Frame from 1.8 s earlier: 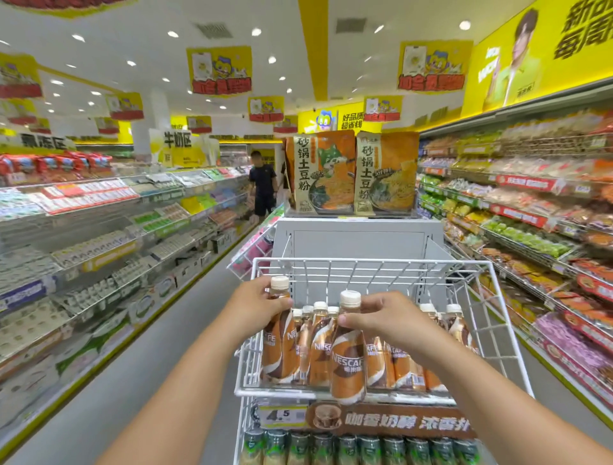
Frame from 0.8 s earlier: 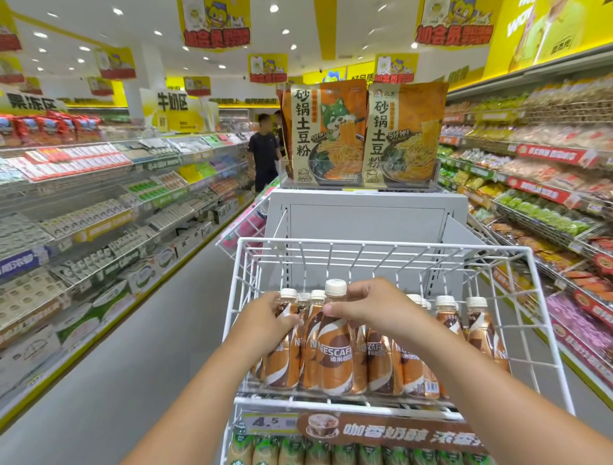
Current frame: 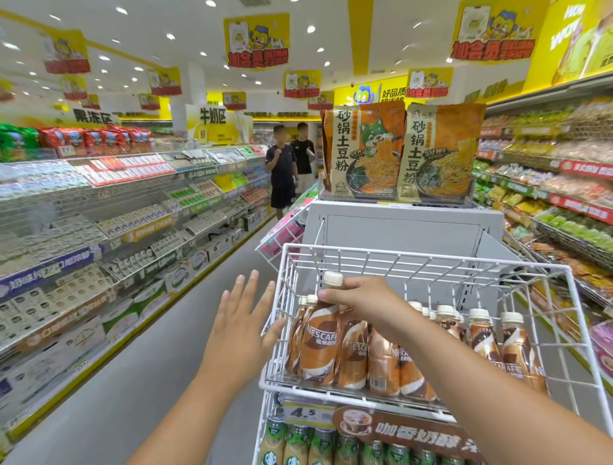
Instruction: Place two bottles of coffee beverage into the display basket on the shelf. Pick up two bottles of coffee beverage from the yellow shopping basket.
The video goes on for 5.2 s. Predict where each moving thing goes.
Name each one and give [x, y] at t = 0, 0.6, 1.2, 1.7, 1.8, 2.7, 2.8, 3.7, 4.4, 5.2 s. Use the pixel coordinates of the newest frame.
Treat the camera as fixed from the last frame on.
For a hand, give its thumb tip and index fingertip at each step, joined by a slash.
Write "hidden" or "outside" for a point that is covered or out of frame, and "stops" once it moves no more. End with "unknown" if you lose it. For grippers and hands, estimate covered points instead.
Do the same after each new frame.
brown Nescafe coffee bottle: [322, 331] [292, 337] [292, 340] [291, 337] [291, 337] [291, 337] [291, 337] hidden hidden hidden
left hand: [281, 317]/[270, 278] [278, 312]/[266, 273] [286, 319]/[277, 280] [279, 327]/[272, 287] [281, 329]/[273, 289] outside/[412, 406] outside unknown
right hand: [319, 296]/[320, 295] [284, 306]/[292, 307] [288, 315]/[305, 295] [287, 322]/[306, 292] [293, 327]/[307, 299] outside/[520, 448] outside unknown

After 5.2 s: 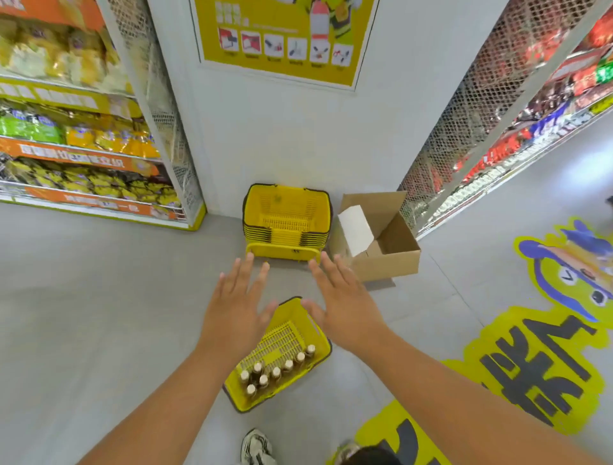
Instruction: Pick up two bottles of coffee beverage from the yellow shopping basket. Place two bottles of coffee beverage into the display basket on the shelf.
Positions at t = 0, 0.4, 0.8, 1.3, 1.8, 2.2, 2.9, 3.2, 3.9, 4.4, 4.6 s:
brown Nescafe coffee bottle: [246, 378] [246, 378] [246, 378] [246, 378] [247, 374] [245, 362] [236, 307] [226, 274] [111, 180] outside hidden
brown Nescafe coffee bottle: [259, 370] [259, 370] [259, 370] [259, 370] [257, 368] [258, 360] [271, 301] [279, 255] [259, 161] [158, 68] [8, 53]
left hand: [275, 300]/[263, 269] [256, 317]/[242, 302] [257, 356]/[245, 347] [253, 371]/[243, 358] [246, 376]/[242, 370] [251, 363]/[246, 359] [243, 309]/[234, 300] [233, 272]/[223, 268] [117, 151]/[95, 143] outside unknown
right hand: [304, 297]/[313, 258] [279, 298]/[279, 278] [273, 340]/[268, 321] [260, 369]/[255, 353] [259, 372]/[252, 363] [257, 366]/[255, 359] [269, 305]/[270, 295] [276, 261]/[277, 247] [244, 146]/[243, 128] [110, 39]/[99, 15] outside

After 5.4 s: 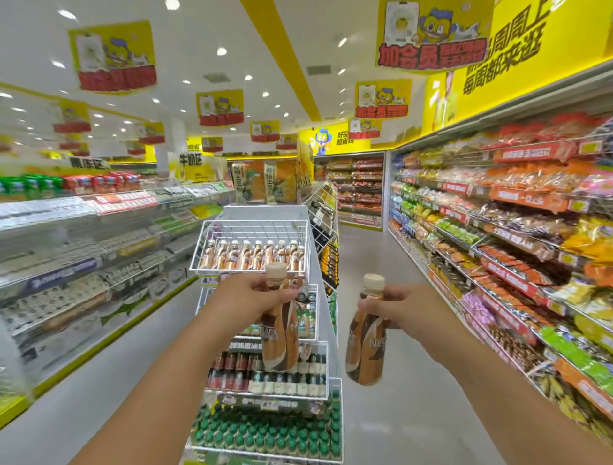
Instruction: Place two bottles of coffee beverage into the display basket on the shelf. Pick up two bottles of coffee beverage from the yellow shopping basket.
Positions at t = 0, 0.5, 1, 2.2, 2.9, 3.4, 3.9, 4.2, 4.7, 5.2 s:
brown Nescafe coffee bottle: [280, 319] [254, 278] [269, 246] [287, 260] [283, 257] [283, 253] [283, 253] [283, 253] hidden hidden
brown Nescafe coffee bottle: [368, 331] [308, 283] [301, 252] [297, 254] [297, 255] [295, 252] [295, 252] [295, 252] [295, 252] hidden
left hand: [298, 290]/[290, 283] [263, 256]/[260, 256] [275, 232]/[273, 232] [290, 242]/[286, 240] [288, 242]/[283, 230] [282, 253]/[278, 238] [273, 270]/[273, 254] [278, 297]/[288, 282] [328, 373]/[348, 348] outside
right hand: [359, 304]/[361, 302] [299, 262]/[303, 264] [294, 239]/[296, 239] [290, 243]/[296, 241] [294, 243]/[300, 243] [292, 253]/[301, 242] [288, 272]/[304, 260] [290, 302]/[319, 293] [332, 395]/[402, 394] unknown

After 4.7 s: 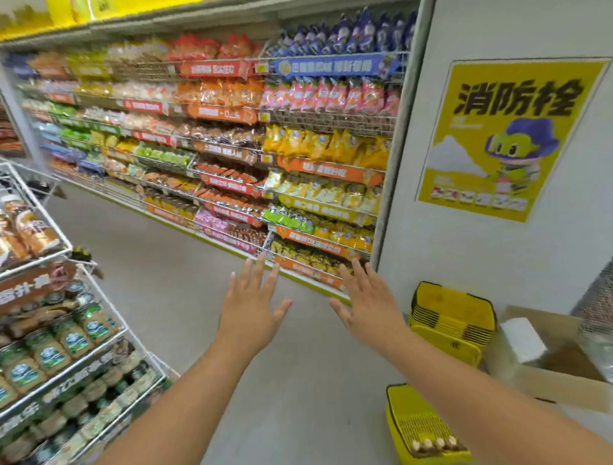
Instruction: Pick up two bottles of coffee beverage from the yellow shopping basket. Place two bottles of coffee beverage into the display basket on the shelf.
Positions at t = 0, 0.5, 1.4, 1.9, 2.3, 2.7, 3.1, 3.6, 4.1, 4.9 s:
brown Nescafe coffee bottle: hidden [463, 444] [463, 444] [463, 444] [463, 444] [463, 444] [464, 445] [461, 434] [471, 367] [508, 261]
brown Nescafe coffee bottle: hidden [474, 442] [474, 442] [474, 442] [474, 442] [474, 442] [471, 447] [471, 435] [486, 368] [546, 267]
left hand: [296, 299]/[279, 272] [534, 363]/[492, 325] [501, 330]/[480, 320] [482, 379]/[467, 372] [483, 421]/[466, 410] [477, 442]/[464, 424] [468, 449]/[462, 436] [466, 439]/[463, 432] [475, 371]/[471, 364] [507, 259]/[504, 251]
right hand: [344, 297]/[352, 265] [590, 375]/[573, 341] [530, 332]/[531, 324] [491, 372]/[486, 363] [489, 422]/[480, 406] [479, 441]/[470, 424] [480, 453]/[471, 448] [470, 436]/[471, 434] [486, 374]/[486, 363] [543, 263]/[544, 251]

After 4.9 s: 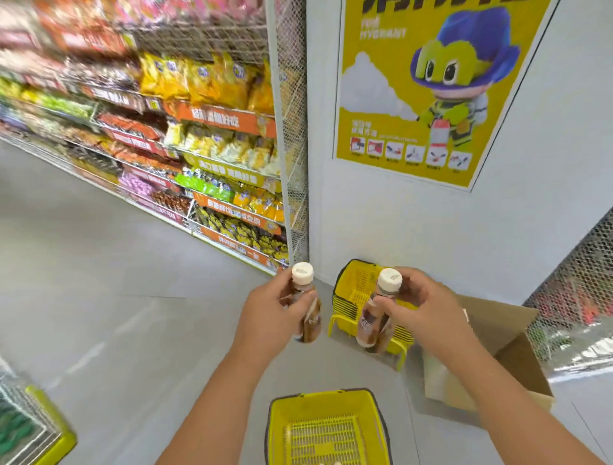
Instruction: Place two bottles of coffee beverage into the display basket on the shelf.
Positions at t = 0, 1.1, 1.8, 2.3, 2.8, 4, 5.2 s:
brown Nescafe coffee bottle: [306, 304] outside hidden hidden hidden outside outside
brown Nescafe coffee bottle: [378, 313] [121, 289] hidden hidden outside outside outside
left hand: [311, 296]/[309, 281] outside unknown
right hand: [375, 304]/[380, 281] [51, 272]/[34, 242] unknown

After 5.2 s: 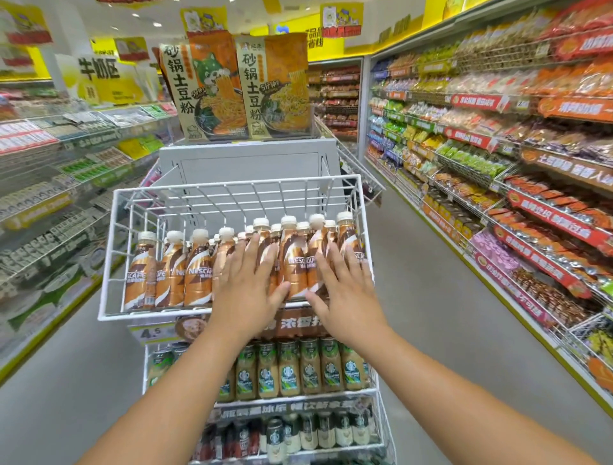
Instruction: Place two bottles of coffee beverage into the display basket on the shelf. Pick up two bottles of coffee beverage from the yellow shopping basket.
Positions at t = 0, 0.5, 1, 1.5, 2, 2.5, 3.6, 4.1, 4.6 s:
left hand: [288, 278]/[272, 239] [343, 339]/[324, 289] outside unknown
right hand: [308, 289]/[321, 250] [377, 350]/[392, 298] outside unknown

